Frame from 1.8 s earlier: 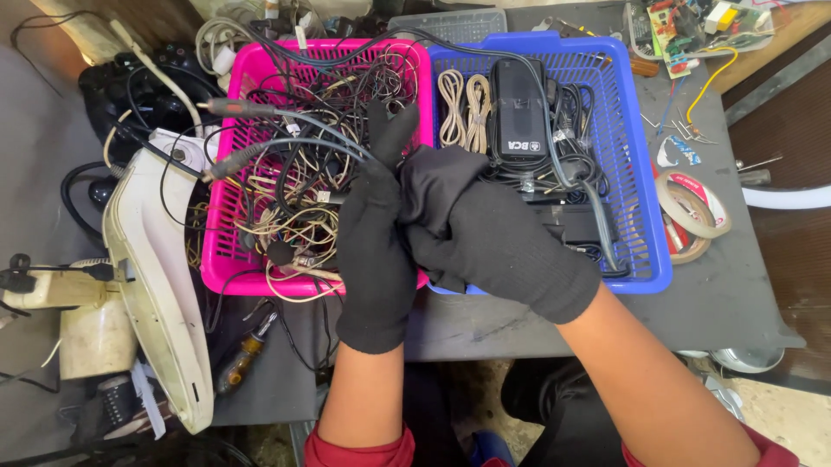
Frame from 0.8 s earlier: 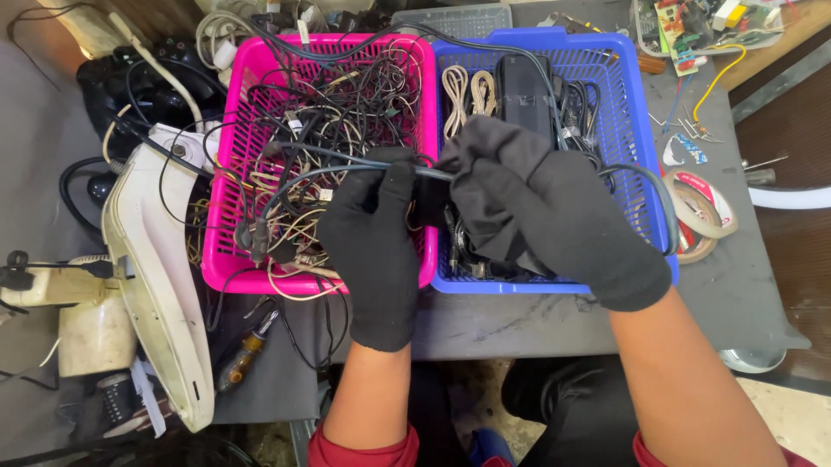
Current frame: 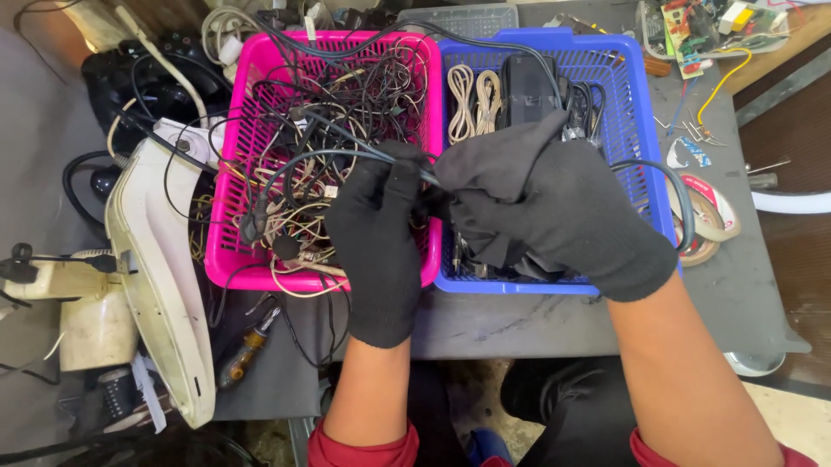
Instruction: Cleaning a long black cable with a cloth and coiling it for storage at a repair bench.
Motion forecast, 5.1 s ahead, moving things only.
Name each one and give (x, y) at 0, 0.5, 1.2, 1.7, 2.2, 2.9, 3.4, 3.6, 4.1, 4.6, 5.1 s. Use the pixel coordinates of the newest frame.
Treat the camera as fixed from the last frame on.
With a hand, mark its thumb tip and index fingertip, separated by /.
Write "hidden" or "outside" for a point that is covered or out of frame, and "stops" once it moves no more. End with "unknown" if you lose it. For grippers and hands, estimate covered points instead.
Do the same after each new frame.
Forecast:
long black cable: (428, 178) (401, 162) (417, 166) (444, 181) (442, 184) (412, 158) (418, 160) (418, 160) (413, 159) (413, 158) (437, 195)
black cloth: (491, 185) (471, 190) (484, 195) (495, 208) (495, 208) (483, 186) (486, 193) (484, 187) (482, 183) (481, 205) (481, 217)
left hand: (404, 161)/(419, 157) (421, 168)/(428, 184) (433, 173)/(438, 177) (432, 157)/(437, 176) (415, 156)/(418, 161) (427, 164)/(437, 167) (435, 169)/(447, 172) (438, 169)/(447, 172) (433, 167)/(438, 162) (427, 170)/(439, 171) (417, 165)/(426, 161)
right hand: (461, 206)/(448, 173) (431, 188)/(418, 188) (443, 192)/(425, 202) (460, 186)/(446, 177) (446, 209)/(433, 186) (432, 186)/(441, 186) (463, 195)/(449, 178) (446, 193)/(446, 184) (446, 190)/(447, 171) (469, 216)/(474, 201) (458, 226)/(464, 201)

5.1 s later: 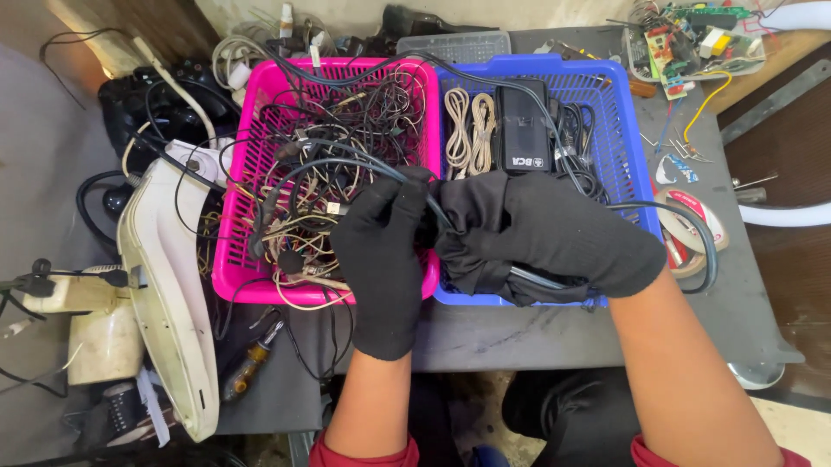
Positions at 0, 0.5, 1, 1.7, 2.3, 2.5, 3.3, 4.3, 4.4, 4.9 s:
long black cable: (436, 210) (432, 210) (409, 177) (413, 180) (413, 203) (399, 194) (425, 190) (419, 178) (414, 176) (390, 171)
black cloth: (478, 231) (473, 229) (470, 215) (473, 220) (477, 213) (454, 224) (484, 220) (482, 211) (478, 206) (455, 166)
left hand: (417, 182)/(425, 178) (410, 184)/(421, 174) (424, 182)/(437, 177) (430, 185)/(442, 193) (363, 177)/(381, 175) (364, 178)/(384, 171) (382, 176)/(402, 169) (387, 179)/(409, 169) (384, 174)/(404, 167) (405, 177)/(417, 166)
right hand: (456, 240)/(462, 216) (468, 239)/(467, 225) (444, 198)/(450, 224) (451, 219)/(439, 215) (474, 214)/(477, 219) (444, 228)/(423, 237) (480, 223)/(470, 234) (512, 191)/(470, 154) (506, 172)/(528, 210) (435, 191)/(405, 161)

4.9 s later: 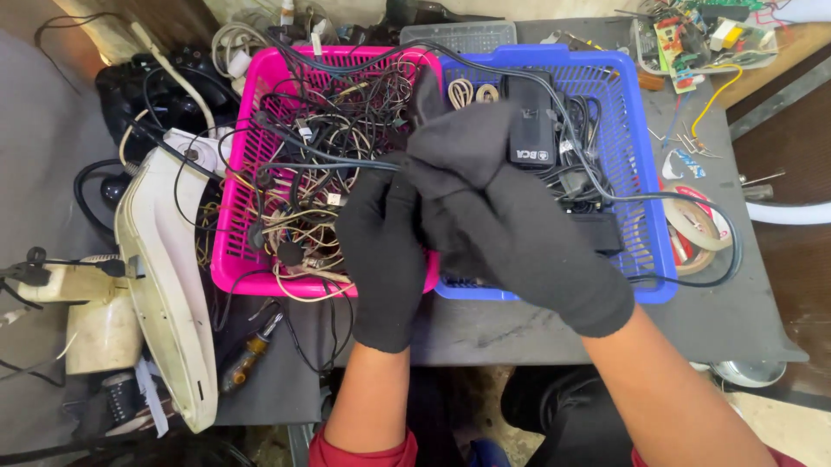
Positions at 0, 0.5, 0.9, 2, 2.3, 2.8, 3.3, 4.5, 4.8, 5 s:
long black cable: (390, 166) (390, 168) (395, 173) (406, 172) (415, 184) (381, 180) (389, 179) (373, 179) (423, 187) (380, 177)
black cloth: (457, 162) (459, 201) (467, 208) (479, 185) (463, 184) (465, 176) (472, 179) (454, 171) (479, 179) (463, 165)
left hand: (405, 173)/(418, 161) (411, 168)/(423, 168) (414, 169)/(415, 178) (427, 174)/(430, 174) (397, 167)/(413, 194) (406, 176)/(409, 167) (414, 175)/(422, 177) (395, 174)/(404, 172) (392, 167)/(400, 162) (401, 174)/(413, 167)
right hand: (436, 188)/(406, 156) (445, 188)/(430, 142) (499, 161)/(457, 163) (458, 207)/(483, 218) (438, 221)/(458, 200) (443, 206)/(463, 202) (444, 206)/(493, 217) (425, 205)/(406, 148) (465, 216)/(474, 207) (436, 203)/(430, 182)

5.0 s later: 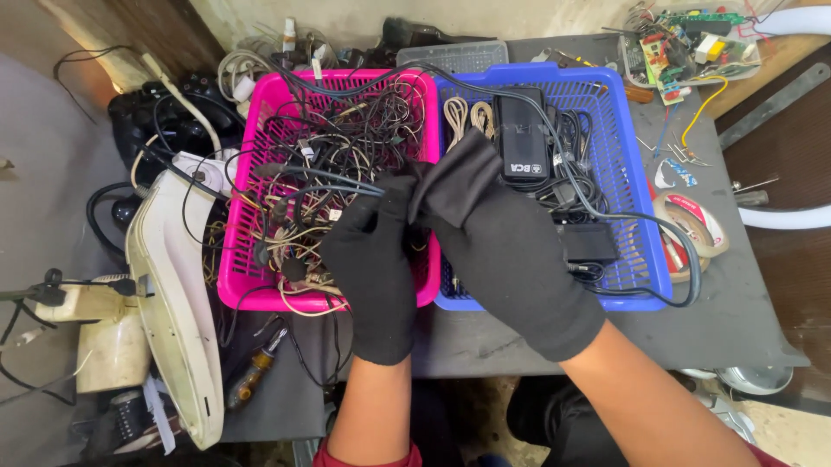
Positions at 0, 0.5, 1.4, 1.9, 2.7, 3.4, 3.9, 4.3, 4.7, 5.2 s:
long black cable: (378, 192) (382, 190) (376, 201) (421, 204) (441, 222) (435, 183) (430, 198) (409, 198) (415, 195) (422, 194)
black cloth: (457, 179) (467, 177) (460, 191) (482, 208) (522, 238) (516, 203) (499, 216) (472, 207) (478, 210) (485, 208)
left hand: (398, 188)/(409, 181) (405, 189)/(411, 177) (400, 190)/(408, 182) (384, 179)/(415, 184) (329, 185)/(360, 179) (370, 177)/(393, 173) (376, 179)/(403, 180) (377, 182)/(397, 175) stops
right hand: (431, 215)/(426, 196) (436, 214)/(446, 201) (458, 213)/(479, 177) (450, 217)/(447, 227) (503, 239)/(491, 250) (517, 191)/(507, 141) (471, 208)/(457, 204) (465, 222)/(446, 219) (462, 208)/(478, 223) (475, 204)/(503, 217)

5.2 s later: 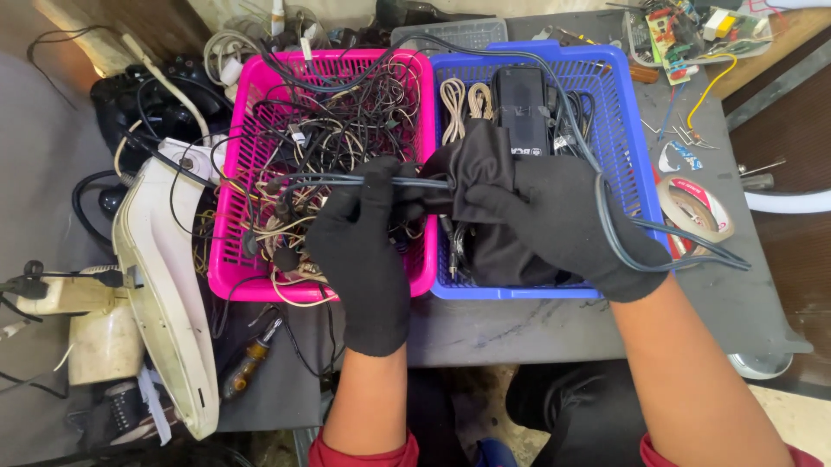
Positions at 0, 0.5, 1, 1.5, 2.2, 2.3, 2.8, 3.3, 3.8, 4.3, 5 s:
long black cable: (421, 183) (412, 187) (389, 181) (390, 180) (412, 188) (408, 184) (405, 188) (419, 190) (440, 189) (447, 181) (450, 181)
black cloth: (486, 197) (467, 196) (464, 188) (452, 190) (460, 200) (471, 205) (480, 211) (494, 216) (497, 215) (505, 208) (507, 209)
left hand: (378, 168)/(398, 162) (390, 173)/(402, 168) (409, 176)/(419, 167) (412, 177)/(419, 175) (395, 175)/(413, 179) (359, 169)/(386, 166) (435, 181)/(434, 170) (451, 188)/(450, 171) (402, 169)/(417, 160) (394, 161)/(414, 161) (385, 156)/(405, 161)
right hand: (475, 193)/(504, 206) (454, 203)/(478, 213) (447, 199)/(464, 207) (445, 201)/(471, 208) (455, 205)/(472, 202) (472, 202)/(480, 201) (473, 205)/(488, 197) (492, 198)/(528, 214) (500, 205)/(518, 204) (515, 193)/(554, 210) (521, 198)/(561, 213)

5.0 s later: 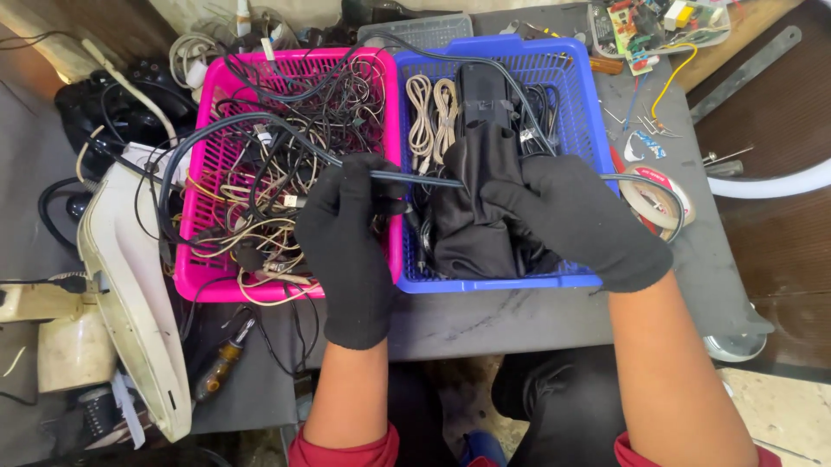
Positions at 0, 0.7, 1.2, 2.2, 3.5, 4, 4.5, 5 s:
long black cable: (421, 179) (420, 184) (418, 185) (371, 182) (346, 176) (370, 177) (377, 186) (416, 184)
black cloth: (480, 205) (475, 212) (476, 213) (454, 215) (453, 220) (458, 219) (459, 220) (488, 221)
left hand: (352, 157)/(374, 161) (385, 162)/(396, 163) (383, 165)/(386, 155) (416, 174)/(417, 177) (372, 167)/(389, 165) (412, 179)/(423, 171) (425, 182)/(424, 164) (369, 167)/(384, 161)
right hand: (494, 194)/(534, 208) (480, 198)/(520, 211) (475, 198)/(515, 207) (451, 204)/(497, 215) (482, 212)/(464, 200) (485, 207)/(484, 206) (469, 205)/(477, 200) (551, 188)/(532, 182)

